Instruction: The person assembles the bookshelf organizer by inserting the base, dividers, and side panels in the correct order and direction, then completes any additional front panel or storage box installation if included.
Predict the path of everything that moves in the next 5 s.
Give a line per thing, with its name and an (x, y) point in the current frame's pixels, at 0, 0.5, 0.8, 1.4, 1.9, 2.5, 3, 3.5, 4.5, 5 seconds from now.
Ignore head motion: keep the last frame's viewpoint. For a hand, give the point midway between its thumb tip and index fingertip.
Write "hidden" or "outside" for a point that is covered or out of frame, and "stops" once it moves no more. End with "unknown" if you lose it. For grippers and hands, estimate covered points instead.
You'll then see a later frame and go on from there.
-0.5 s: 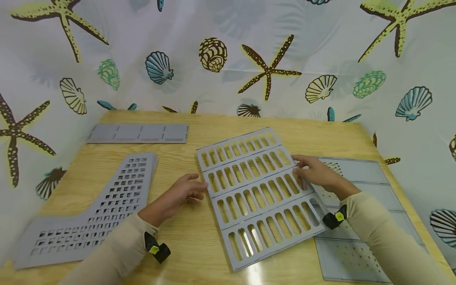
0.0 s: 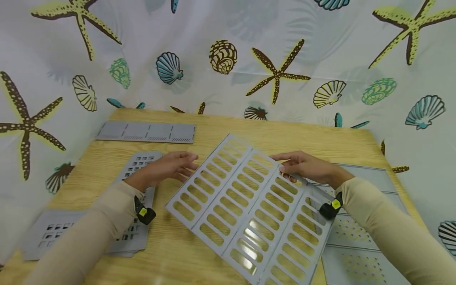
gray slotted base panel: (251, 208) (252, 210) (239, 196) (232, 197) (237, 198) (245, 198) (243, 212) stops
gray L-shaped lattice divider: (123, 202) (123, 202) (123, 202) (123, 202) (123, 202) (119, 205) (119, 204) (116, 192) (177, 130) (179, 130)
left hand: (198, 157) (203, 178) (190, 184) (201, 214) (186, 219) (119, 201) (115, 199) (113, 185) (174, 138) (176, 137)
right hand: (274, 161) (261, 158) (264, 148) (265, 183) (261, 180) (274, 197) (275, 205) (280, 203) (278, 199) (278, 199)

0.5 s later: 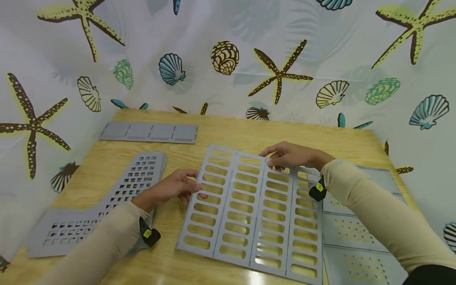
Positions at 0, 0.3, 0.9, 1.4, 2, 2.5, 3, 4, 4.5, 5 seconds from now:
gray slotted base panel: (254, 211) (241, 197) (233, 197) (239, 199) (247, 199) (245, 212) stops
gray L-shaped lattice divider: (123, 198) (123, 198) (123, 198) (123, 198) (122, 204) (122, 204) (119, 191) (179, 130) (181, 131) (215, 132)
left hand: (205, 178) (192, 184) (203, 214) (188, 219) (122, 200) (118, 198) (116, 184) (176, 138) (179, 137) (209, 142)
right hand: (263, 158) (266, 149) (267, 183) (263, 181) (276, 197) (277, 206) (282, 203) stops

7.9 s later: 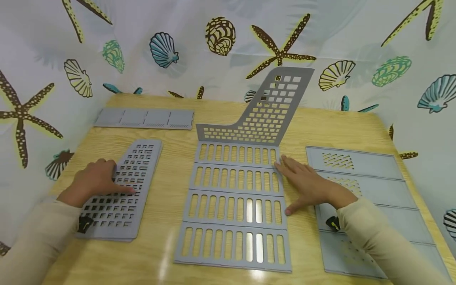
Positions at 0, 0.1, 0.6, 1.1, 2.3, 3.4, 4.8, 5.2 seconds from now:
gray L-shaped lattice divider: (118, 198) (118, 198) (117, 197) (112, 179) (164, 137) (179, 139) (262, 140) (263, 141)
left hand: (132, 178) (124, 184) (116, 184) (113, 167) (160, 145) (146, 152) (217, 154) (167, 149)

